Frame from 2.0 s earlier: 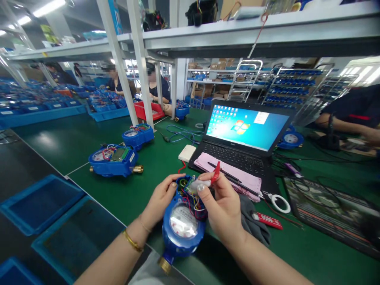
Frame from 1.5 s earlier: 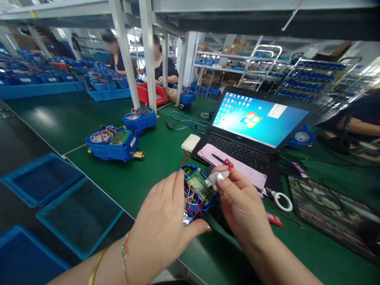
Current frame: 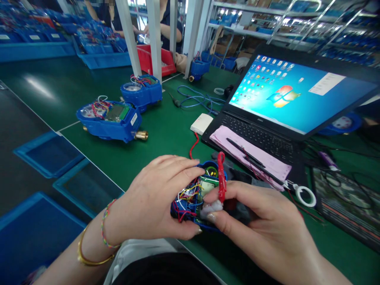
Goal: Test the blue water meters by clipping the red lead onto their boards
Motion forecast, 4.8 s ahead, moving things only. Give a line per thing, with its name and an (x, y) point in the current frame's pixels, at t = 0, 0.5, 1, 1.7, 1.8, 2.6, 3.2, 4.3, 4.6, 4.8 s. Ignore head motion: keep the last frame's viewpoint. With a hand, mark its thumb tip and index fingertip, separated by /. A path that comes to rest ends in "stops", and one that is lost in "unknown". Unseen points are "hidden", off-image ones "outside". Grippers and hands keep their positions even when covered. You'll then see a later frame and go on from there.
red test lead with grey probe: (222, 188) (221, 189) (216, 193) (213, 191) (213, 192) (210, 198) (214, 196) (217, 185) (216, 188) (230, 180)
left hand: (193, 222)/(206, 175) (191, 217)/(206, 173) (185, 215)/(204, 174) (191, 214)/(205, 173) (193, 214)/(204, 173) (188, 214)/(210, 175) (190, 211)/(207, 172) (191, 210)/(206, 171) (191, 212)/(206, 172) (195, 215)/(207, 176)
right hand: (210, 208)/(207, 207) (209, 206)/(208, 207) (212, 206)/(209, 213) (212, 206)/(210, 214) (211, 207)/(210, 215) (213, 206)/(208, 218) (211, 207)/(213, 222) (213, 204)/(224, 219) (213, 205)/(218, 218) (221, 201)/(214, 205)

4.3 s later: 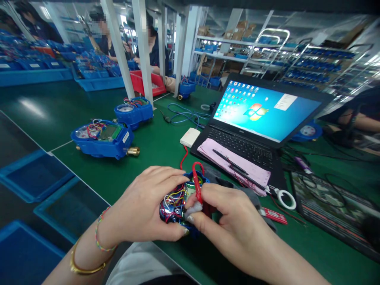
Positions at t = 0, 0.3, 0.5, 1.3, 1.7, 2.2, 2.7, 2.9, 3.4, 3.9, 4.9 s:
blue water meter: (179, 204) (178, 206) (179, 206) (178, 206) (177, 206) (177, 207) (176, 207) (176, 207) (177, 205) (181, 207) (182, 214)
red test lead with grey probe: (199, 194) (198, 197) (208, 189) (202, 194) (202, 195) (199, 198) (198, 200) (197, 201) (192, 204) (253, 159) hidden
left hand: (178, 221)/(191, 182) (178, 223)/(190, 183) (182, 225)/(191, 187) (180, 224)/(190, 185) (180, 225)/(190, 184) (179, 227)/(190, 183) (180, 228)/(189, 184) (180, 229)/(190, 185) (173, 226)/(190, 186) (179, 230)/(192, 184) (171, 217)/(182, 223)
right hand: (196, 212)/(204, 225) (196, 214)/(200, 224) (201, 208)/(196, 213) (196, 211)/(192, 217) (195, 211)/(193, 217) (194, 211)/(196, 224) (194, 213)/(194, 223) (193, 215)/(194, 226) (195, 216)/(195, 229) (230, 180)/(219, 176) unknown

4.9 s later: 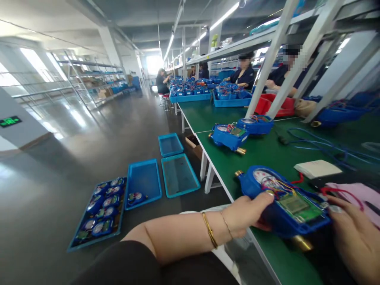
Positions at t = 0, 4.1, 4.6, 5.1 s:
red test lead with grey probe: hidden hidden (298, 245) outside

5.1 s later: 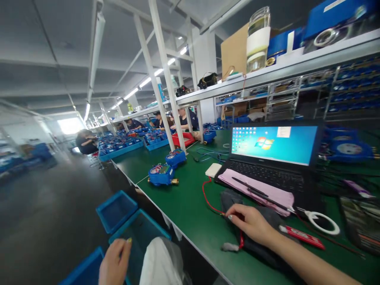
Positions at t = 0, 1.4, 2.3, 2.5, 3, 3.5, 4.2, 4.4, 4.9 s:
blue water meter: (161, 175) (182, 189) (187, 185) (187, 185) (190, 188) stops
red test lead with grey probe: (241, 240) (211, 193) (212, 173) (214, 178) (197, 169) (192, 178) (193, 180) (192, 180) (194, 183)
left hand: (134, 235)/(133, 244) (168, 172)/(175, 177) (207, 190)/(209, 202) (213, 202)/(216, 215) (198, 200)/(189, 177) (197, 203)/(191, 185) stops
right hand: (230, 217)/(228, 220) (226, 210)/(221, 205) (222, 196)/(224, 196) (214, 197)/(216, 201) (204, 188)/(203, 184) (196, 192)/(194, 192) stops

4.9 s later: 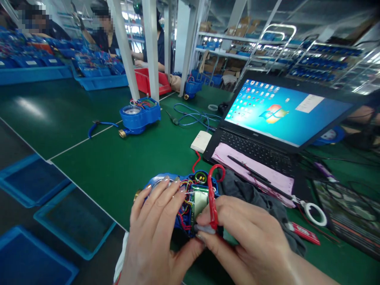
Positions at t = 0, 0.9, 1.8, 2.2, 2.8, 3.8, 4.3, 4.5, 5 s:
blue water meter: (181, 203) (182, 198) (180, 201) (181, 201) (181, 201) (181, 201) (181, 201) (181, 203) (189, 204)
red test lead with grey probe: (213, 215) (210, 205) (213, 202) (213, 202) (212, 202) (211, 201) (211, 201) (210, 201) (230, 175)
left hand: (199, 230)/(187, 196) (198, 226)/(186, 191) (201, 229)/(188, 193) (201, 226)/(189, 192) (200, 227)/(187, 192) (200, 227)/(187, 192) (200, 227)/(188, 193) (198, 226)/(187, 192) (198, 222)/(188, 189)
right hand: (205, 227)/(203, 233) (206, 214)/(204, 222) (206, 216)/(202, 219) (206, 216)/(203, 219) (205, 217)/(203, 219) (205, 217)/(202, 219) (205, 218)/(205, 220) (205, 218)/(204, 222) (230, 213)/(219, 197)

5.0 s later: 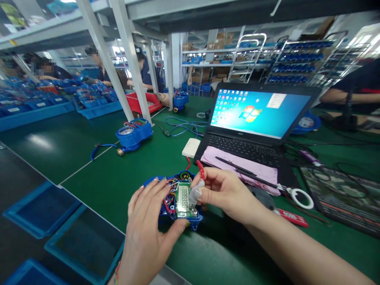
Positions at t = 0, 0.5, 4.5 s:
blue water meter: (134, 135) (134, 135) (133, 150)
red test lead with grey probe: (202, 173) (219, 182) (219, 182)
left hand: (183, 217)/(172, 190) (176, 215)/(170, 189) (133, 156)/(120, 142)
right hand: (192, 199)/(193, 192) (223, 163)/(218, 151) (263, 211)/(238, 203)

